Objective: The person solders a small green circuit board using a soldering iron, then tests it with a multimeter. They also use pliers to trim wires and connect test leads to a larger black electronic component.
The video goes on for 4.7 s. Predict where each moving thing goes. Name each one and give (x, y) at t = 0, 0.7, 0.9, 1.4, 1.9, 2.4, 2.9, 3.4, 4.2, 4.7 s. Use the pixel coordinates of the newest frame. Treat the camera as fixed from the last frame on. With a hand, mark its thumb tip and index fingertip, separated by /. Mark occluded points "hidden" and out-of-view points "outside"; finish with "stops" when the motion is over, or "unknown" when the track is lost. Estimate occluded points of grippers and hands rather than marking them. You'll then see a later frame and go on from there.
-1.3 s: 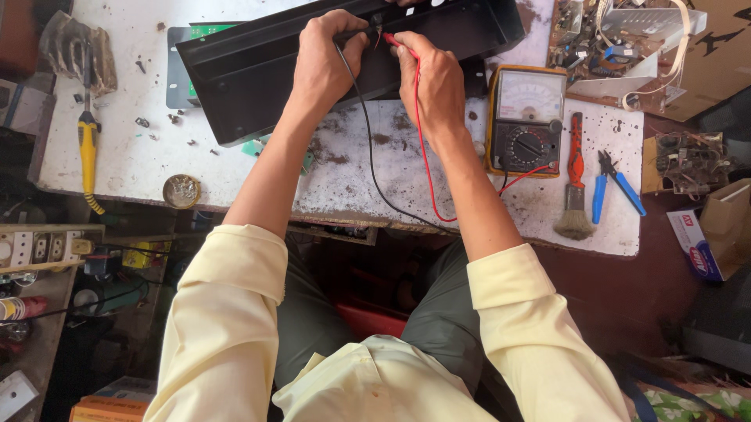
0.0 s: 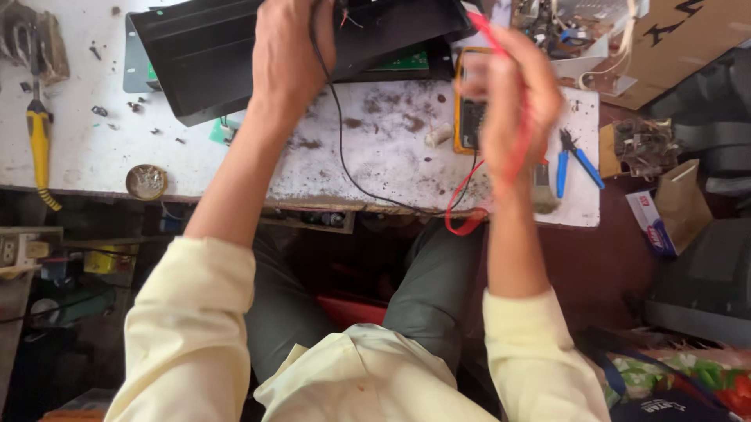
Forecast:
yellow soldering iron: (38, 123) (53, 187) (56, 202) (64, 237) (429, 294) (551, 372) (382, 244) (170, 257) (40, 136) hidden
yellow analog multimeter: (472, 108) (472, 108) (472, 108) (472, 108) (472, 108) (472, 108) (472, 108) (472, 108) (505, 78) (510, 70)
red test lead with probe: (495, 42) (622, 289) (540, 186) stops
black test lead with probe: (315, 23) (482, 185) (482, 185) (482, 185) (482, 185) (482, 185) (482, 185) (482, 185) hidden hidden
left hand: (332, 5)/outside (315, 219)/(310, 219) (89, 160)/(69, 169) (123, 278)/(112, 298) (394, 365)/(374, 337) (339, 290)/(334, 271) (358, 256)/(369, 246) (259, 260)/(256, 243) (65, 165)/(70, 171) (17, 149)/outside
right hand: (501, 62)/(495, 36) (602, 240)/(603, 229) (607, 249)/(614, 235) (355, 265)/(349, 248) (480, 289)/(478, 281) (696, 393)/(614, 355) (421, 247)/(431, 226) (267, 280)/(262, 225) (482, 126)/(533, 69) (519, 113)/(535, 99)

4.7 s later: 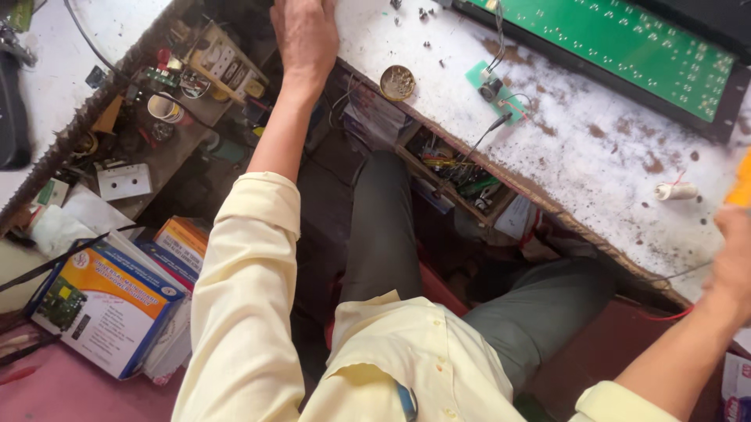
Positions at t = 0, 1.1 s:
yellow analog multimeter: (742, 188) (565, 308)
left hand: outside (494, 296)/(513, 250)
right hand: (709, 229)/(728, 227) (512, 325)/(495, 307)

